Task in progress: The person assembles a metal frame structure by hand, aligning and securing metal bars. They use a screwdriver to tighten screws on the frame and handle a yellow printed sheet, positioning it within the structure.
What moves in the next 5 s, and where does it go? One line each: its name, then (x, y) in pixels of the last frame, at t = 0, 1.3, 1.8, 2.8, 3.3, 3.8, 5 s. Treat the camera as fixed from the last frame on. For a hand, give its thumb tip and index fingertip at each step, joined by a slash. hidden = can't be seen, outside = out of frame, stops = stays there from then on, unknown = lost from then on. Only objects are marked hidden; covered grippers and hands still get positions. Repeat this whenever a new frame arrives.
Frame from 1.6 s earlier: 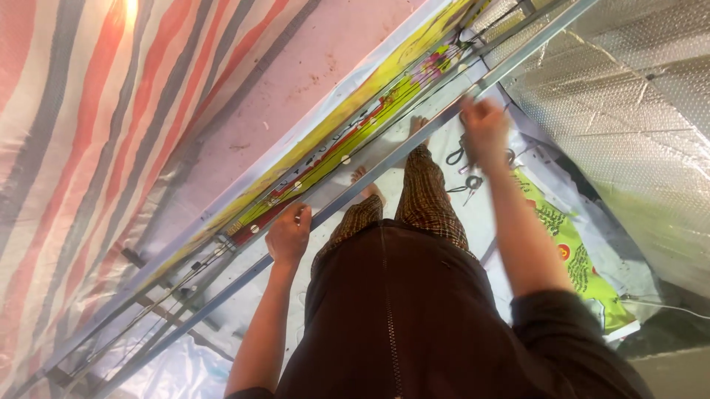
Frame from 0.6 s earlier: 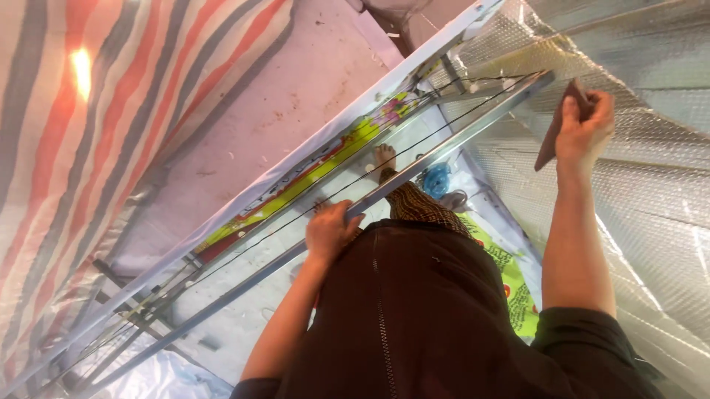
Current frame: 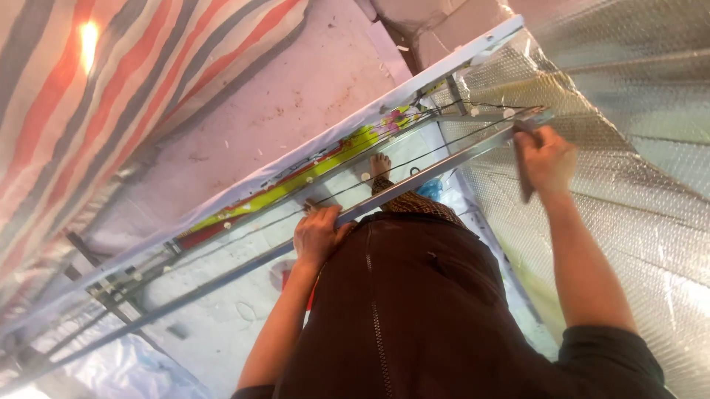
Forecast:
dark brown sandpaper piece: (522, 161) (347, 203) (366, 216) (374, 202) (376, 204) (358, 202) (404, 184)
left hand: (354, 222)/(338, 210) (341, 224)/(328, 206) (341, 222)/(329, 187) (355, 210)/(349, 199) (360, 220)/(353, 203) (339, 203)/(339, 204) (314, 240)/(299, 229)
right hand: (520, 132)/(529, 138) (358, 214)/(345, 198) (370, 206)/(365, 195) (387, 177)/(388, 168) (393, 195)/(390, 183) (380, 196)/(358, 198) (392, 188)/(393, 180)

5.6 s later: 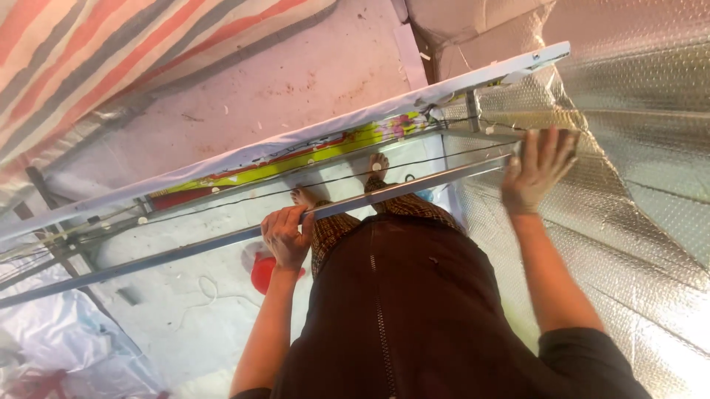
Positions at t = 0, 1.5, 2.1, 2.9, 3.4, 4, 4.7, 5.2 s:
dark brown sandpaper piece: (544, 144) (234, 231) (242, 240) (226, 231) (204, 241) (257, 226) (509, 142) (563, 128)
left hand: (315, 216)/(305, 212) (236, 249)/(230, 233) (228, 261)/(226, 256) (235, 242)/(232, 228) (225, 248)/(216, 229) (205, 244)/(198, 236) (231, 211)/(229, 207) (230, 210)/(229, 206)
right hand: (513, 159)/(529, 127) (243, 246)/(230, 230) (260, 241)/(259, 218) (261, 242)/(242, 218) (176, 275)/(174, 240) (247, 227)/(250, 222) (461, 161)/(468, 144) (538, 134)/(551, 119)

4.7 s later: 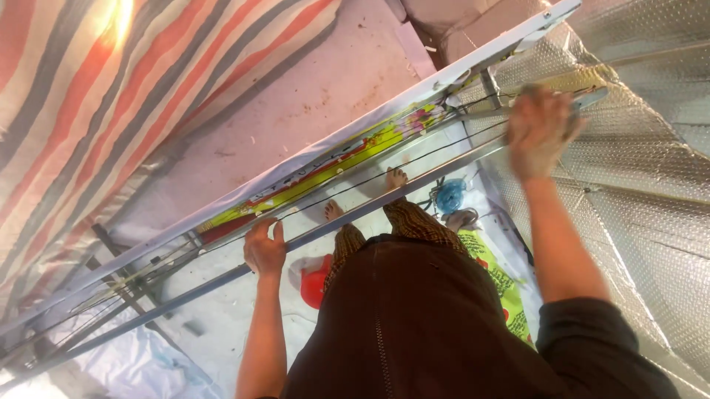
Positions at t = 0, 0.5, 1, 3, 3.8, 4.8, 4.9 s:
dark brown sandpaper piece: (537, 105) (591, 79) (459, 152) (113, 331) (117, 336) (140, 325) (145, 320)
left hand: (278, 226)/(275, 223) (278, 224)/(276, 221) (277, 229)/(275, 223) (128, 332)/(120, 331) (116, 335)/(113, 330) (152, 327)/(133, 321) (149, 325)/(142, 317)
right hand: (491, 134)/(493, 117) (566, 90)/(576, 73) (438, 162)/(454, 143) (260, 238)/(258, 239) (278, 233)/(269, 230) (272, 237)/(267, 236) (272, 236)/(268, 236)

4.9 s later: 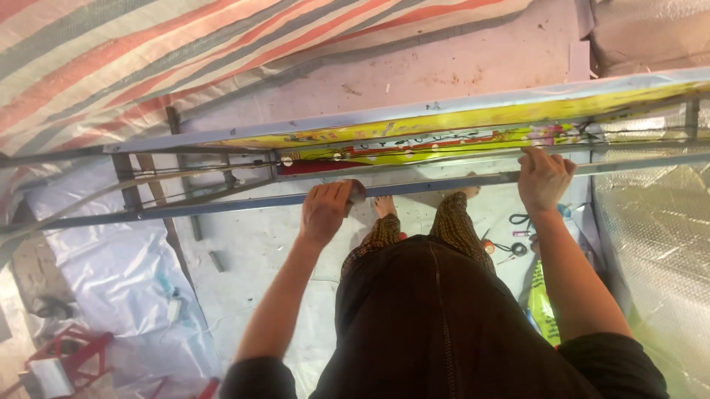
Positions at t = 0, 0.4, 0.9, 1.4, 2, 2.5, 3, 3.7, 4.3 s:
dark brown sandpaper piece: (349, 193) (427, 185) (440, 185) (592, 162) (530, 171) outside outside outside outside
left hand: (350, 200)/(351, 187) (425, 188)/(429, 185) (421, 211)/(426, 202) (375, 178)/(366, 189) (410, 179)/(400, 184) (452, 165)/(445, 172) (480, 159)/(471, 173) stops
right hand: (526, 155)/(522, 153) (523, 160)/(524, 150) (435, 178)/(444, 161) (579, 152)/(603, 135) (567, 162)/(578, 169) outside outside outside outside

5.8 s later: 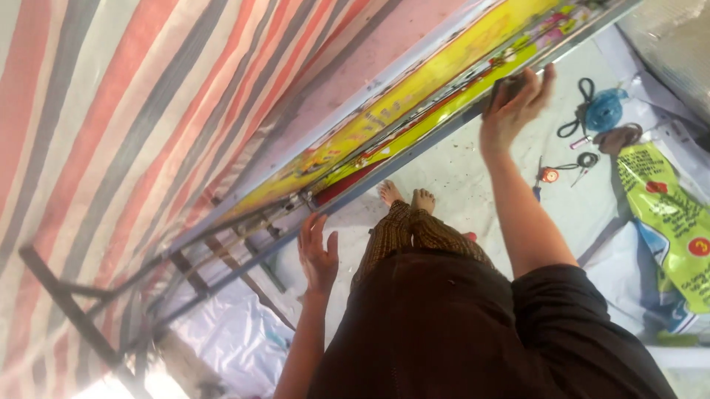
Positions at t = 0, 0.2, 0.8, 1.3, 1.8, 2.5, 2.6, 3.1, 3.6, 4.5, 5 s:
dark brown sandpaper piece: (507, 91) (521, 90) (332, 207) (230, 273) (282, 245) (225, 287) (222, 282) (259, 254) stops
left hand: (333, 233)/(326, 218) (332, 263)/(326, 251) (194, 298)/(178, 292) (199, 307)/(188, 296) (188, 289)/(182, 280) (181, 292)/(176, 284) (185, 295)/(183, 287) (209, 296)/(207, 292) (209, 292)/(206, 292) (211, 295)/(206, 291) (209, 301)/(208, 296)
right hand: (509, 82)/(529, 70) (492, 87)/(492, 82) (327, 214)/(319, 196) (224, 292)/(211, 273) (263, 265)/(255, 244) (225, 296)/(210, 280) (221, 307)/(198, 294) (247, 278)/(236, 260) stops

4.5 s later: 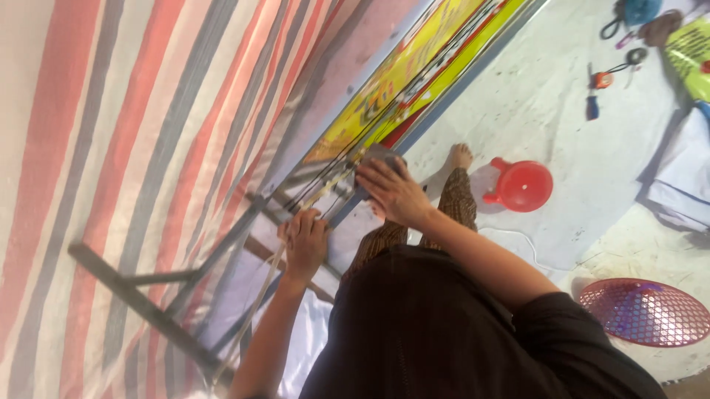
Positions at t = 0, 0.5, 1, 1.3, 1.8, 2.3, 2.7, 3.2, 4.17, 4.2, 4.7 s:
dark brown sandpaper piece: (378, 166) (378, 168) (380, 168) (379, 171) (380, 172) (379, 173) (377, 170) (381, 168) (380, 168) (381, 168) (363, 228)
left hand: (332, 229)/(323, 228) (333, 235)/(328, 231) (331, 237)/(334, 232) (329, 237)/(332, 227) (329, 238)/(332, 231) (330, 238)/(334, 231) (328, 235)/(332, 224) (325, 232)/(337, 214) (325, 235)/(326, 217) (325, 235)/(324, 217) (330, 240)/(324, 234)
right hand: (369, 203)/(355, 176) (369, 201)/(356, 177) (368, 202)/(358, 180) (368, 202)/(359, 179) (370, 202)/(359, 178) (375, 204)/(359, 181) (381, 207)/(358, 183) (377, 204)/(358, 181) (373, 203)/(357, 183) (371, 202)/(358, 183) (359, 220)/(347, 209)

